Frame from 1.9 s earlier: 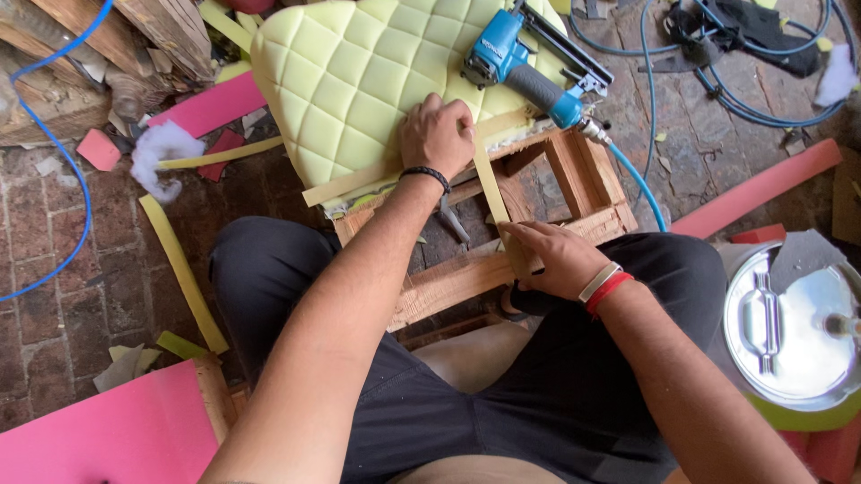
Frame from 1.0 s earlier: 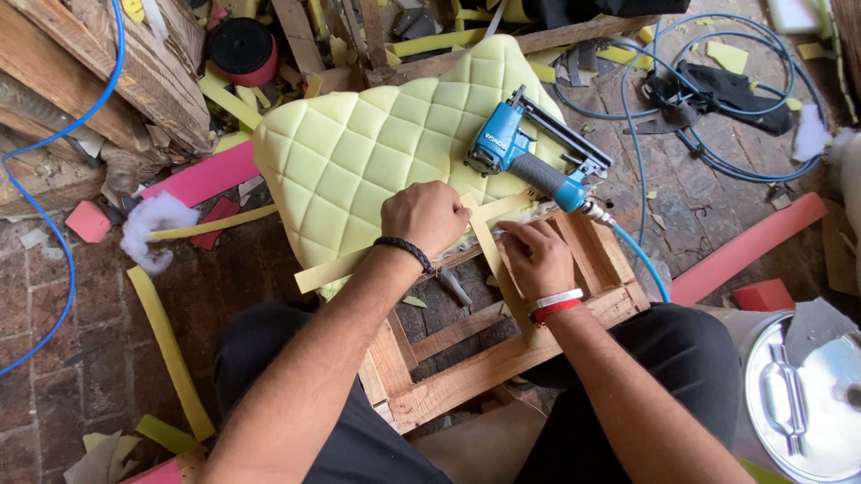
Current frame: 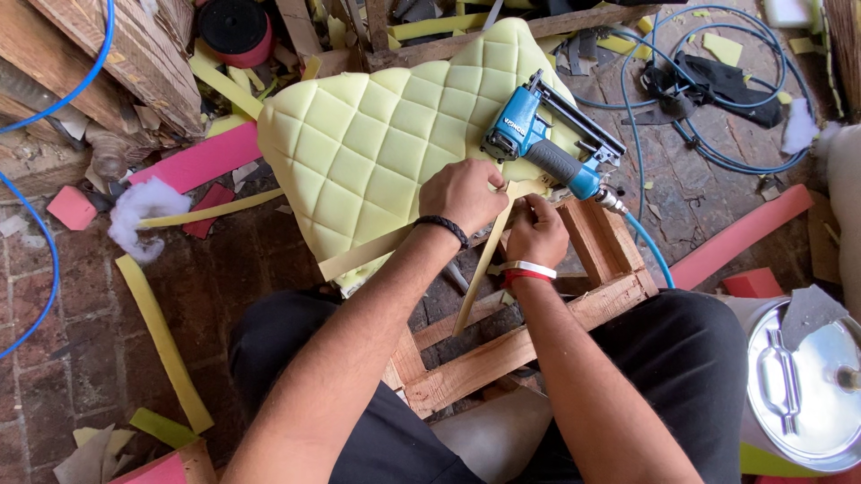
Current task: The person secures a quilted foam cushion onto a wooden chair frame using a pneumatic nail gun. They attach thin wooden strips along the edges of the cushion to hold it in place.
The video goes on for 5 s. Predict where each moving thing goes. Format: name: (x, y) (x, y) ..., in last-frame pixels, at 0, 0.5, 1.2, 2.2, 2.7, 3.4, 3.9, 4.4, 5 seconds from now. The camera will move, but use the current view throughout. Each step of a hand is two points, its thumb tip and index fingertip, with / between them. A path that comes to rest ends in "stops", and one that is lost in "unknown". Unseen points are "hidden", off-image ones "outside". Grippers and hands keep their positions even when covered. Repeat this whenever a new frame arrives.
shorter thin tan strip: (484, 262) (511, 209) (387, 207) (362, 223) (351, 229) (468, 163) (479, 159) (481, 161) (492, 159)
longer thin tan strip: (404, 237) (404, 237) (458, 193) (452, 198) (448, 199) (469, 174) (477, 176) (477, 179) (487, 177)
left hand: (500, 196)/(499, 186) (506, 195)/(506, 195) (430, 208)/(433, 201) (428, 211)/(435, 203) (433, 215)/(435, 203) (472, 180)/(468, 168) (480, 180)/(475, 169) (482, 183)/(476, 171) (492, 184)/(486, 167)
right hand: (522, 201)/(526, 197) (491, 224)/(489, 232) (495, 224)/(502, 215) (464, 220)/(468, 225) (449, 225)/(461, 219) (517, 204)/(533, 193) (529, 184)/(536, 178) (530, 186)/(531, 189) (532, 186)/(537, 181)

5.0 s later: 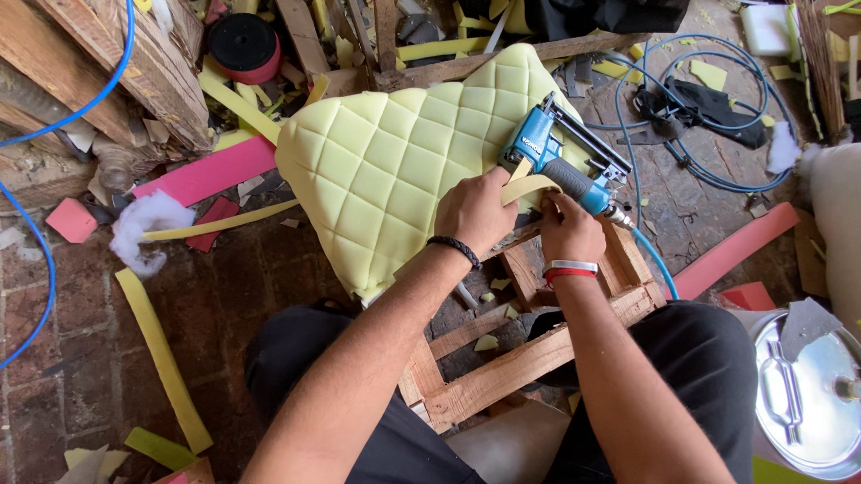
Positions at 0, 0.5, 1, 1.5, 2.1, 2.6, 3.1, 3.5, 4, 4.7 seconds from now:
shorter thin tan strip: (515, 176) (516, 176) (517, 178) (518, 174) (520, 175) (479, 271) (429, 234) (427, 224) (433, 133) (370, 146)
longer thin tan strip: (506, 194) (505, 192) (502, 195) (502, 194) (507, 192) (511, 188) (497, 201) (460, 219) stops
left hand: (516, 200)/(509, 184) (514, 200)/(509, 184) (515, 202)/(508, 188) (514, 199)/(508, 185) (522, 197)/(515, 176) (532, 194)/(521, 174) (506, 209)/(502, 196) (485, 195)/(472, 197) (448, 129)/(441, 135) (354, 99)/(365, 91)
right hand: (548, 202)/(552, 197) (549, 215)/(549, 213) (550, 205)/(554, 206) (544, 205)/(551, 199) (547, 204)/(552, 195) (542, 197)/(553, 197) (544, 240)/(554, 238) (543, 314)/(546, 313) (548, 302)/(565, 300) (522, 305)/(519, 294)

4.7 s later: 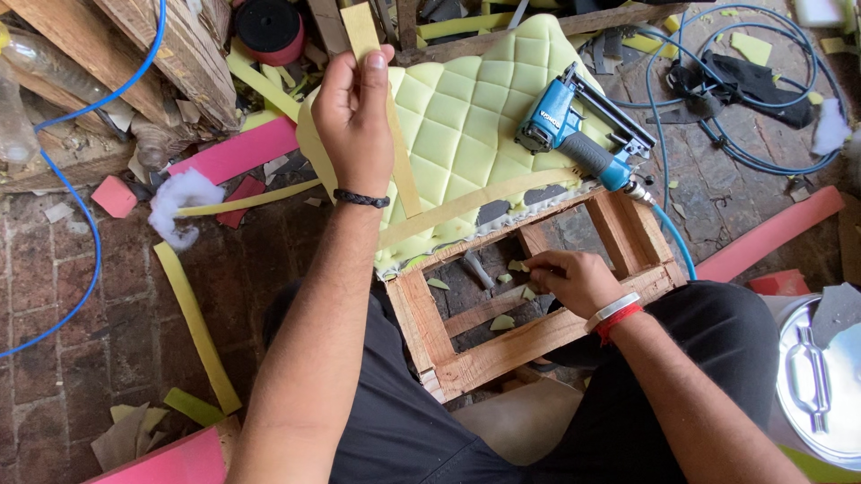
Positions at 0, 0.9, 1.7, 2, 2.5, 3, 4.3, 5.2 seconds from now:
shorter thin tan strip: (385, 110) (364, 123) (344, 116) (345, 119) (345, 118) (354, 119) (586, 264) (576, 236)
left hand: (369, 62)/(380, 55) (331, 63)/(347, 55) (297, 56)/(313, 46) (291, 62)/(305, 49) (288, 56)/(300, 40) (304, 53)/(313, 34) (600, 203)/(588, 206) (548, 190)/(547, 175)
right hand: (534, 276)/(533, 266) (450, 223)/(454, 217) (464, 247)/(476, 241) (463, 213)/(472, 210) (471, 253)/(476, 247) (469, 221)/(474, 217) (599, 250)/(588, 244) (589, 247)/(582, 225)

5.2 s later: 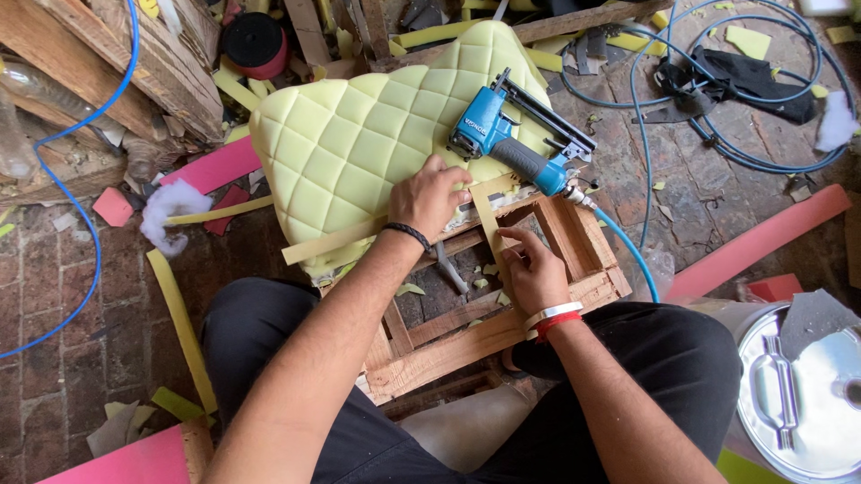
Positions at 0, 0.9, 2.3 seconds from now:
blue pneumatic nail gun: (517, 134) (517, 134) (564, 178)
shorter thin tan strip: (495, 242) (501, 262) (502, 259)
right hand: (504, 253)/(499, 231) (537, 346)/(523, 292) (535, 185)/(559, 171)

